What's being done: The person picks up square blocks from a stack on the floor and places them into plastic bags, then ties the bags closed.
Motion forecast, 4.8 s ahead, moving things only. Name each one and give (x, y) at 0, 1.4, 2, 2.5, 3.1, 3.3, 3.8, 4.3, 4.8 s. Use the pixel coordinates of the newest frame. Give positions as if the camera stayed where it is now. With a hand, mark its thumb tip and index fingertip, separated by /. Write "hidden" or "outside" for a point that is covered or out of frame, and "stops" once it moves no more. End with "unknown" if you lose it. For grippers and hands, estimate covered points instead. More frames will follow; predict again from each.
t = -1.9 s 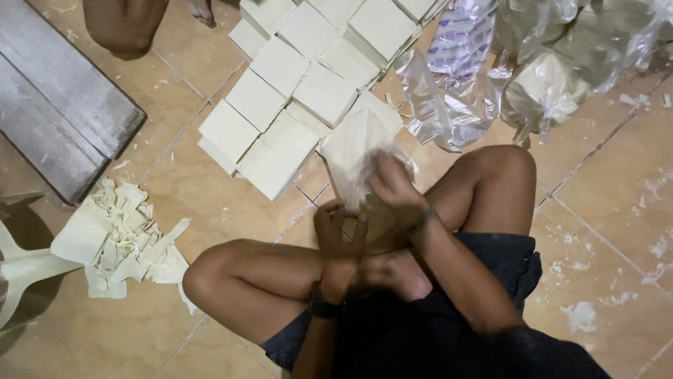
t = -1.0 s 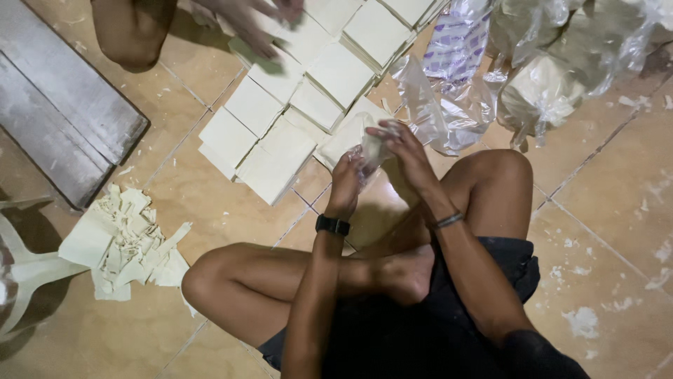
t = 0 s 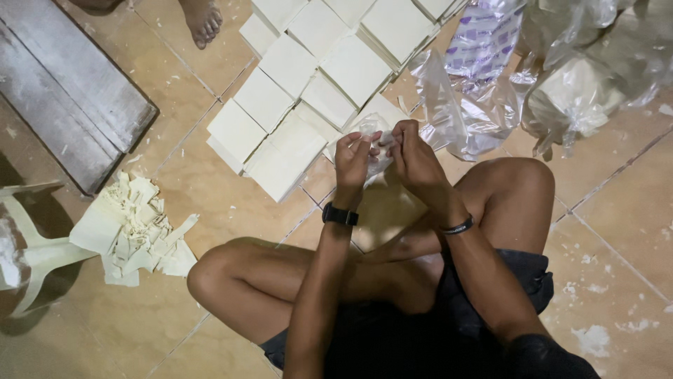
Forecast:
left hand: (369, 145)/(359, 141) (377, 139)/(383, 146) (378, 156)/(385, 157) (376, 154)/(377, 149) (365, 190)/(362, 199) (363, 192)/(358, 205) (393, 172)/(375, 130) (386, 168)/(387, 134) (379, 181)/(372, 161)
right hand: (397, 150)/(395, 142) (383, 167)/(380, 160) (382, 154)/(382, 147) (390, 153)/(385, 149) (405, 128)/(403, 132) (411, 128)/(408, 133) (387, 145)/(393, 146) (388, 151)/(390, 157) (392, 149)/(393, 133)

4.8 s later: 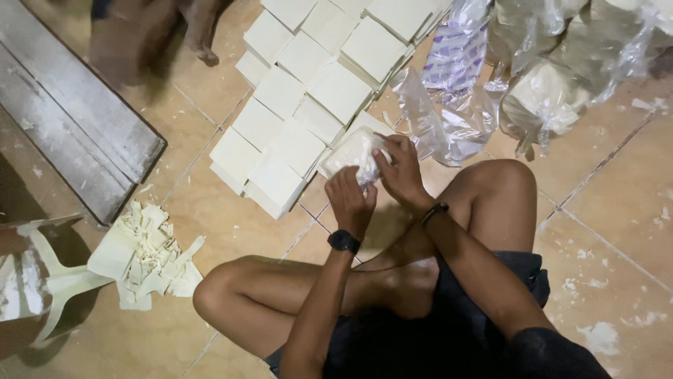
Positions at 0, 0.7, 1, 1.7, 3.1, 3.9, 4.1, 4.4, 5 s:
left hand: (367, 189)/(358, 171) (359, 193)/(356, 192) (360, 198)/(355, 206) (354, 194)/(353, 207) (370, 167)/(376, 163) (368, 171)/(376, 165) (369, 171)/(375, 165) (368, 169)/(375, 165) (362, 171)/(370, 167)
right hand: (375, 158)/(376, 144) (380, 157)/(376, 161) (370, 162)/(369, 166) (380, 146)/(379, 160) (378, 165)/(375, 158) (385, 153)/(382, 154) (391, 160)/(389, 160) (376, 169)/(373, 158) (371, 175)/(373, 174)

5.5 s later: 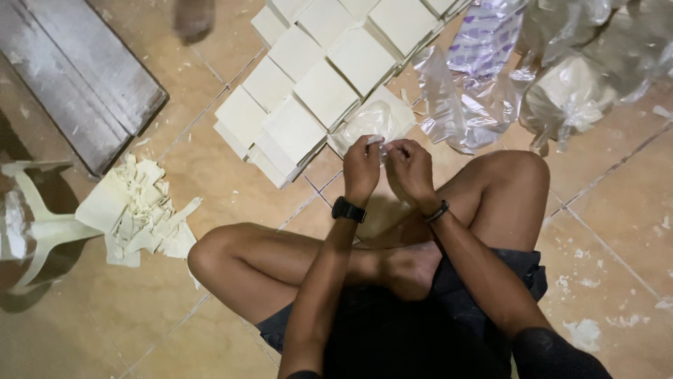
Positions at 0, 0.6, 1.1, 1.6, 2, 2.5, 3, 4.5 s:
clear plastic bag filled with square sheets: (368, 126) (371, 127) (369, 130) (370, 131) (373, 128) (377, 127) (379, 123) (387, 136)
left hand: (376, 149)/(382, 145) (383, 158)/(386, 152) (393, 163)/(391, 158) (381, 166)/(384, 161) (389, 161)/(388, 158) (390, 161)/(385, 162) (388, 157)/(381, 159) (386, 155)/(359, 144)
right hand: (389, 151)/(387, 152) (389, 161)/(390, 152) (396, 150)/(391, 160) (388, 160)/(388, 166) (391, 159)/(388, 156) (391, 159)/(387, 156) (394, 157)/(390, 155) (398, 155)/(403, 145)

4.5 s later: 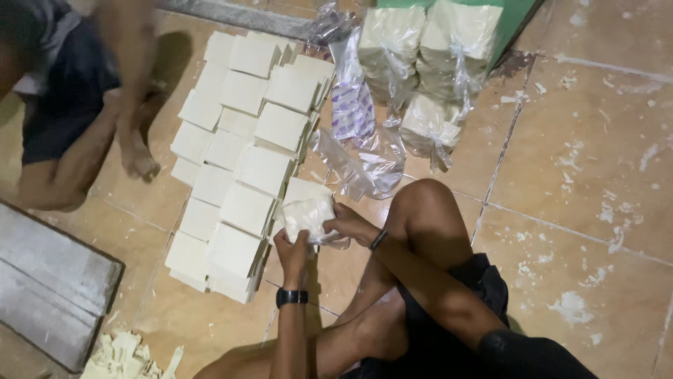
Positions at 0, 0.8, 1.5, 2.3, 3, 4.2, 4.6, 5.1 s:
clear plastic bag filled with square sheets: (310, 217) (439, 108) (429, 117) stops
empty clear plastic bag: (341, 166) (341, 166) (349, 164) (325, 234) (324, 257) (356, 307) (369, 310) (343, 274)
left hand: (311, 236)/(289, 235) (423, 124)/(411, 113) (367, 203)/(362, 179) (296, 229)/(314, 236) (306, 277)/(296, 252) (314, 273)/(328, 290) (313, 276)/(322, 291) (313, 287)/(309, 287)
right hand: (319, 233)/(326, 219) (451, 122)/(472, 115) (373, 195)/(371, 176) (326, 253)/(315, 219) (309, 295)/(299, 251) (316, 266)/(332, 274) (320, 281)/(327, 278) (326, 273)/(352, 290)

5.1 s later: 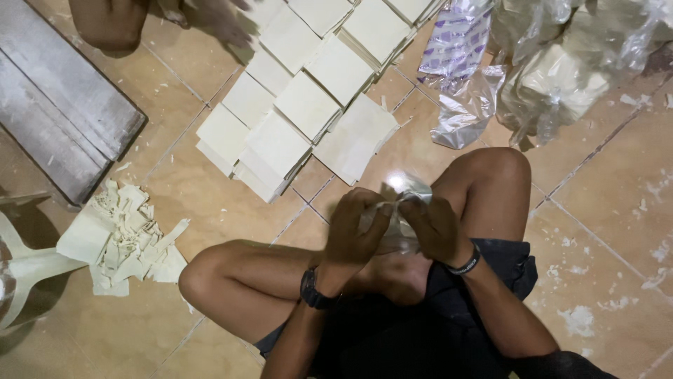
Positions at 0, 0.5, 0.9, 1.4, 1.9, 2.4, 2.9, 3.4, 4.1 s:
empty clear plastic bag: (397, 214) (407, 220) (397, 222) (395, 227) (385, 225) (389, 229) (375, 237) (366, 216) (367, 195)
left hand: (389, 213)/(383, 212) (392, 229)/(389, 228) (383, 237)/(381, 233) (379, 242)/(373, 237) (373, 245)/(366, 236) (377, 238)/(377, 230) (378, 236)/(376, 233) (375, 230)/(371, 229) (351, 219)/(345, 212)
right hand: (395, 205)/(413, 232) (406, 224)/(407, 205) (392, 228)/(397, 208) (400, 232)/(390, 240) (394, 231)/(386, 238) (390, 231)/(379, 228) (393, 218)/(400, 202) (383, 229)/(383, 221) (393, 203)/(389, 209)

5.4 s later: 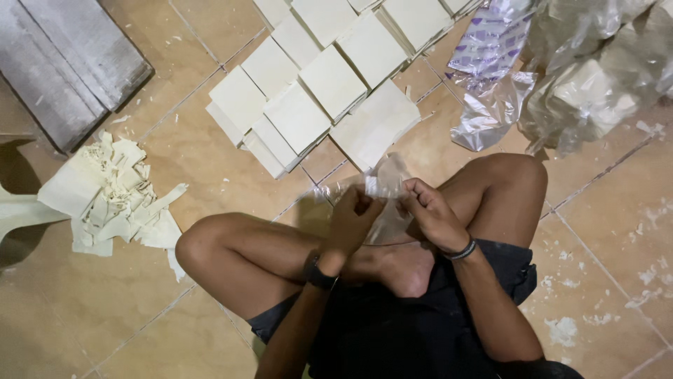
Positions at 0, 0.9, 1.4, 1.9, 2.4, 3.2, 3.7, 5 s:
empty clear plastic bag: (381, 195) (388, 186) (364, 193) (385, 193) stops
stack of pale rectangular sheets: (375, 124) (375, 124) (375, 124) (375, 121) (376, 121) (381, 116) (401, 174) (402, 264)
left hand: (393, 206)/(374, 202) (364, 202)/(369, 176) (365, 221)/(341, 178) (366, 140)/(333, 157) (357, 131)/(347, 152) (371, 133)/(361, 150) (406, 179)/(381, 173) (394, 224)/(390, 238)
right hand: (403, 196)/(398, 200) (383, 192)/(418, 156) (398, 193)/(398, 180) (393, 120)/(417, 95) (386, 113)/(409, 112) (412, 125)/(421, 117) (431, 147)/(389, 163) (398, 254)/(389, 232)

